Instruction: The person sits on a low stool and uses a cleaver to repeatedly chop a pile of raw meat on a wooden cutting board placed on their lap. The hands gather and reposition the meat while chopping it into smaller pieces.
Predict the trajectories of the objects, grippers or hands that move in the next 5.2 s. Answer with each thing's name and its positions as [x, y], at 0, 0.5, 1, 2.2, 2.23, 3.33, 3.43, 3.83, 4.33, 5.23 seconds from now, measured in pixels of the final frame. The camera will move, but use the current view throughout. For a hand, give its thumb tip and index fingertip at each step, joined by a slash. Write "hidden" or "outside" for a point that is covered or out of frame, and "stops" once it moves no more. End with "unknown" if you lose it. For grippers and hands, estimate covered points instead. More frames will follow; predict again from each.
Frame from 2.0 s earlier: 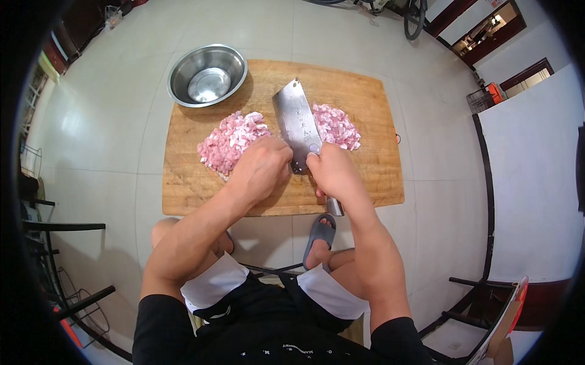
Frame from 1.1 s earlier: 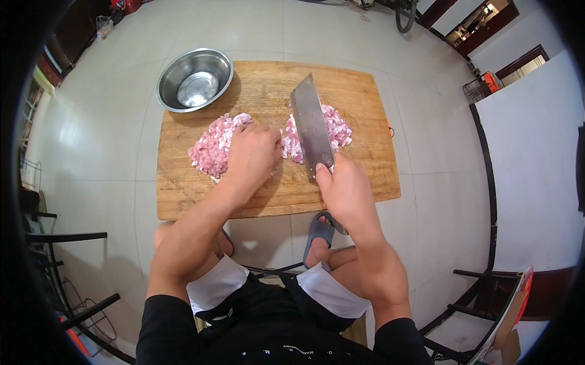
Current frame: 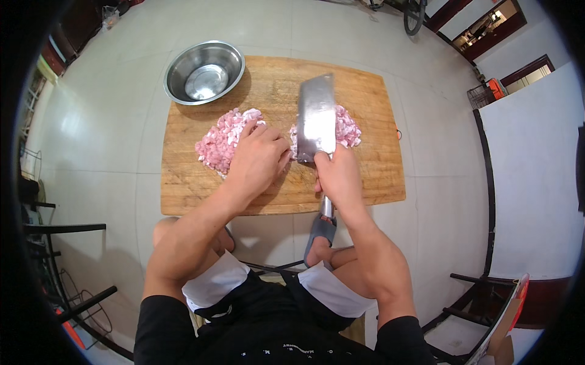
steel cleaver: [317, 120] [331, 121] [307, 143] [316, 119] [319, 119] [315, 142] [313, 142] [317, 145] [325, 139] [308, 156]
left hand: [287, 154]/[284, 151] [278, 170]/[282, 153] [282, 165]/[284, 145] [282, 169]/[287, 154] [282, 168]/[287, 153] [279, 158]/[284, 141] [274, 158]/[278, 143] [272, 166]/[280, 154] [282, 172]/[284, 157] [287, 172]/[291, 164]
right hand: [321, 153]/[317, 160] [333, 159]/[330, 167] [324, 190]/[329, 191] [326, 146]/[324, 150] [327, 146]/[326, 150] [331, 186]/[340, 192] [330, 186]/[339, 193] [332, 182]/[336, 189] [339, 181]/[348, 189] [332, 195]/[341, 201]

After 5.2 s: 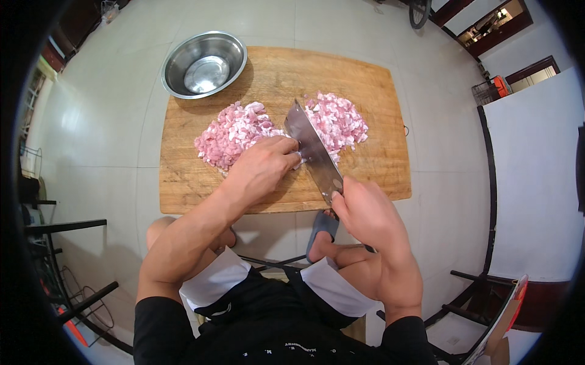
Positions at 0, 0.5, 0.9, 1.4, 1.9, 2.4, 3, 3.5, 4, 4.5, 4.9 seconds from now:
steel cleaver: [313, 152] [301, 126] [318, 104] [325, 118] [320, 121] [328, 116] [328, 128] [319, 147] [314, 144] [323, 106] [323, 129]
left hand: [290, 168]/[294, 160] [287, 161]/[290, 154] [291, 164]/[291, 156] [296, 157]/[298, 135] [291, 157]/[299, 122] [292, 160]/[301, 132] [288, 166]/[296, 145] [291, 164]/[297, 147] [292, 165]/[295, 157] [291, 164]/[294, 152] [291, 161]/[291, 152]
right hand: [336, 194]/[347, 200] [319, 167]/[329, 170] [319, 136]/[321, 141] [333, 161]/[334, 167] [328, 164]/[327, 169] [330, 154]/[327, 162] [343, 173]/[350, 180] [339, 187]/[351, 195] [333, 182]/[344, 188] [332, 136]/[329, 142] [338, 169]/[344, 177]

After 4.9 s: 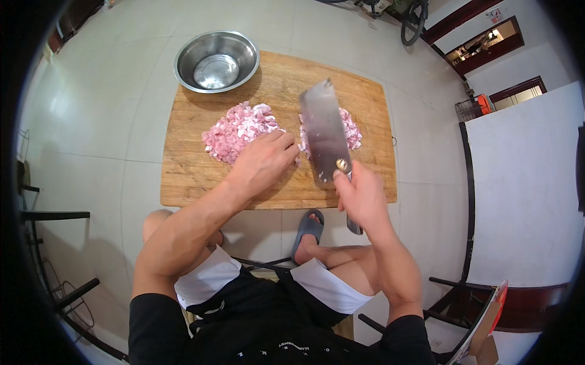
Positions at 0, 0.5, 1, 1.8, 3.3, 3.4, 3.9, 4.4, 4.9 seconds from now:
steel cleaver: [324, 134] [313, 154] [296, 110] [333, 127] [308, 139] [306, 132] [318, 114] [313, 141] [305, 149]
left hand: [291, 162]/[292, 153] [291, 161]/[290, 158] [290, 161]/[290, 158] [290, 155]/[289, 138] [290, 169]/[297, 158] [291, 168]/[296, 159] [287, 167]/[295, 154] [283, 159]/[283, 143] [285, 156]/[282, 146]
right hand: [337, 171]/[341, 179] [323, 194]/[330, 198] [308, 149]/[316, 150] [334, 167]/[333, 163] [325, 176]/[333, 179] [325, 174]/[332, 177] [325, 144]/[328, 152] [331, 183]/[340, 183] [318, 189]/[328, 195]

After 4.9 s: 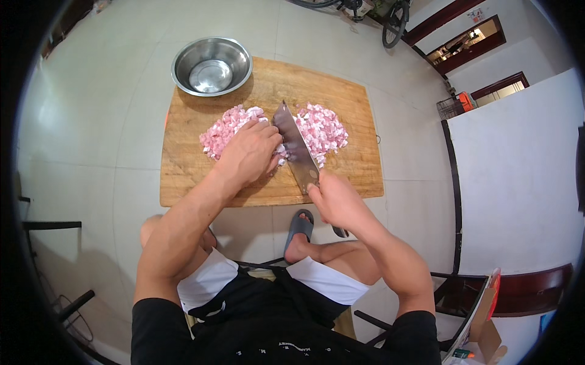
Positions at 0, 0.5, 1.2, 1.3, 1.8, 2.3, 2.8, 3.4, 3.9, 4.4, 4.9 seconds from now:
steel cleaver: [296, 148] [285, 108] [308, 133] [306, 139] [288, 119] [297, 133] [297, 123] [311, 132] [298, 138] [299, 111] [315, 128]
left hand: [277, 156]/[274, 146] [276, 158]/[277, 148] [284, 155]/[285, 140] [282, 156]/[282, 142] [282, 154]/[277, 148] [278, 155]/[279, 141] [274, 149]/[268, 111] [273, 160]/[282, 139] [275, 158]/[276, 143] [276, 162]/[278, 149] [275, 153]/[263, 125]
right hand: [309, 185]/[319, 190] [295, 140]/[300, 145] [324, 167]/[330, 168] [322, 173]/[329, 174] [303, 155]/[311, 156] [311, 169]/[319, 171] [310, 157]/[314, 163] [329, 169]/[336, 167] [317, 173]/[327, 171] [307, 141]/[308, 142] [330, 165]/[334, 164]

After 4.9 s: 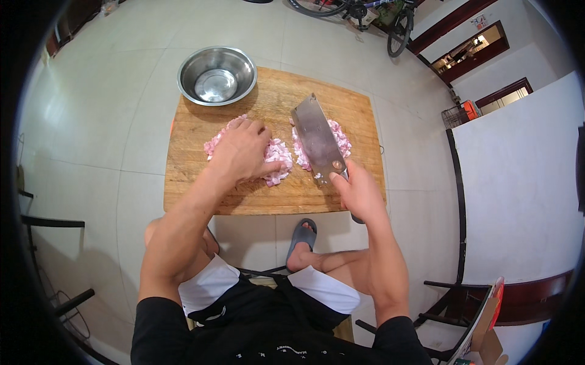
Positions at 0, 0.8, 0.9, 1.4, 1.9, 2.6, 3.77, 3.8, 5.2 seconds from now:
steel cleaver: [318, 139] [292, 140] [287, 126] [300, 147] [287, 122] [311, 146] [295, 138] [296, 141] [291, 129]
left hand: [278, 163]/[267, 135] [279, 168]/[279, 154] [280, 169]/[280, 155] [281, 164]/[277, 142] [280, 168]/[278, 150] [289, 165]/[285, 153] [284, 155]/[283, 136] [283, 155]/[281, 139] [280, 155]/[278, 147]
right hand: [332, 175]/[337, 174] [308, 178]/[318, 178] [301, 165]/[310, 164] [316, 181]/[321, 181] [302, 159]/[307, 161] [326, 181]/[332, 183] [308, 174]/[316, 181] [309, 177]/[318, 184] [303, 168]/[310, 172]

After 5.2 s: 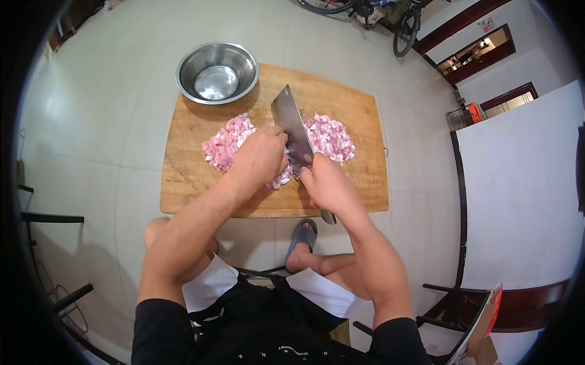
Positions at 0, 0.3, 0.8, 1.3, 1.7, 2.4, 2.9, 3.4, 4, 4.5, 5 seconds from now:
steel cleaver: [292, 129] [294, 118] [322, 132] [310, 158] [297, 149] [315, 133] [309, 155] [289, 125] [319, 145] [304, 164] [289, 122]
left hand: [280, 155]/[278, 147] [282, 159]/[281, 151] [282, 162]/[286, 146] [280, 178]/[283, 152] [280, 176]/[283, 154] [281, 158]/[279, 141] [282, 162]/[284, 150] [283, 163]/[283, 157] stops
right hand: [303, 170]/[311, 173] [304, 154]/[305, 159] [335, 159]/[339, 165] [328, 194]/[337, 197] [311, 187]/[320, 190] [329, 164]/[329, 168] [326, 193]/[336, 194] [305, 164]/[313, 167] [334, 176]/[336, 183] [321, 202]/[330, 206] [301, 158]/[311, 162]

